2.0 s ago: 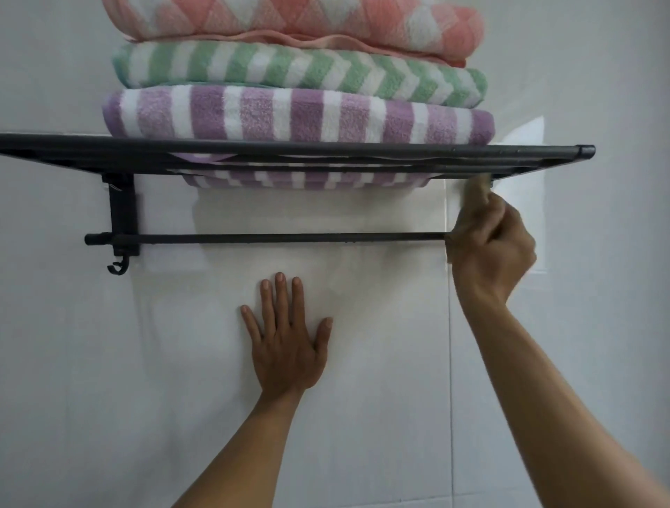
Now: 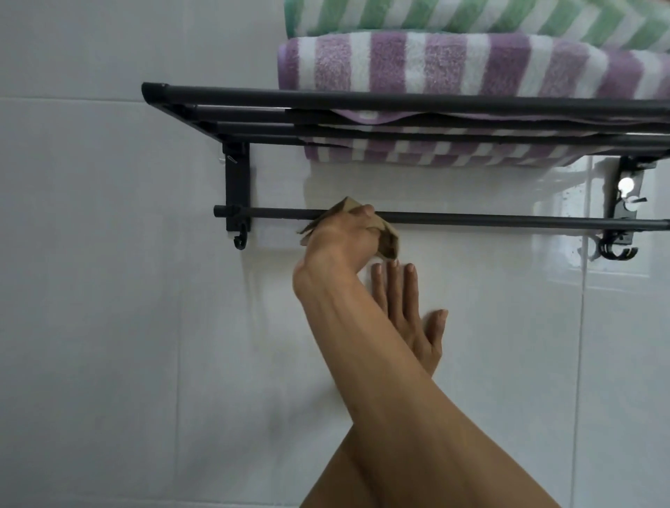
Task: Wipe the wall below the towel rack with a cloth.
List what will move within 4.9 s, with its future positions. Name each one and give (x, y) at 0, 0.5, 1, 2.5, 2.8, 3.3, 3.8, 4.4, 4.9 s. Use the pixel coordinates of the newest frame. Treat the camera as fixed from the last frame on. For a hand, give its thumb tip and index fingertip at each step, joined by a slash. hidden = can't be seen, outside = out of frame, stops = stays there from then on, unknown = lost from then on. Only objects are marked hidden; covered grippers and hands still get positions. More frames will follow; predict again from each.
tan cleaning cloth: hidden hidden (388, 267) (569, 271) (570, 273) (503, 268) (349, 258) (288, 293) (286, 351)

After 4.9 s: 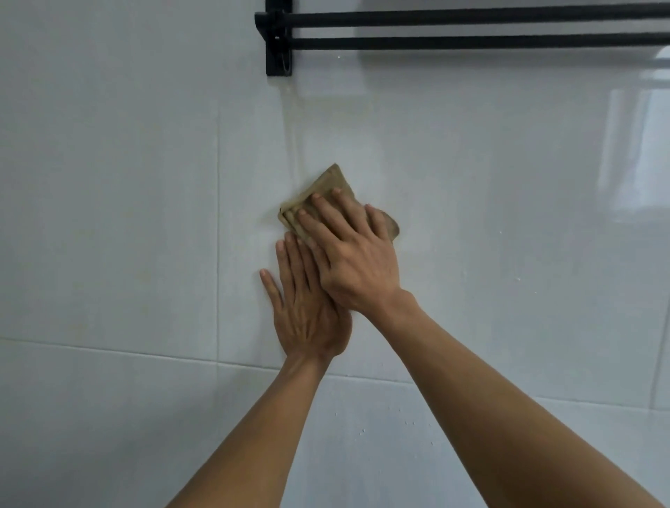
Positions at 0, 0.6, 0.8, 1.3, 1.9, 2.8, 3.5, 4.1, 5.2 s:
tan cleaning cloth: (331, 209) (400, 211) (465, 215) (655, 233) (605, 326) outside hidden hidden hidden
left hand: (340, 279)/(299, 241) (367, 275)/(336, 236) (408, 274)/(375, 234) (533, 293)/(508, 245) (615, 317)/(571, 303) outside unknown
right hand: (314, 239)/(306, 209) (384, 229)/(393, 203) (444, 232)/(460, 206) (628, 250)/(649, 221) (614, 339)/(591, 315) outside unknown

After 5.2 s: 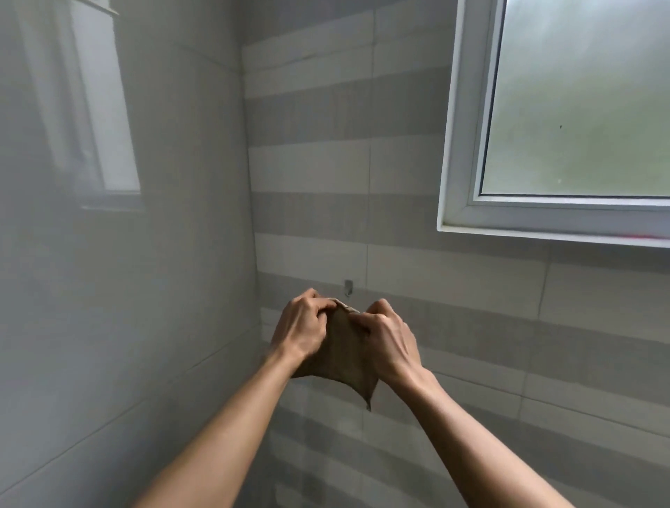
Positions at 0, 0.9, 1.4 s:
tan cleaning cloth: (340, 348) (339, 332) (340, 326)
left hand: (321, 311)/(335, 306) (335, 299)/(343, 294) (328, 301)/(328, 294)
right hand: (352, 320)/(357, 321) (358, 323)/(354, 306) (355, 328)/(355, 293)

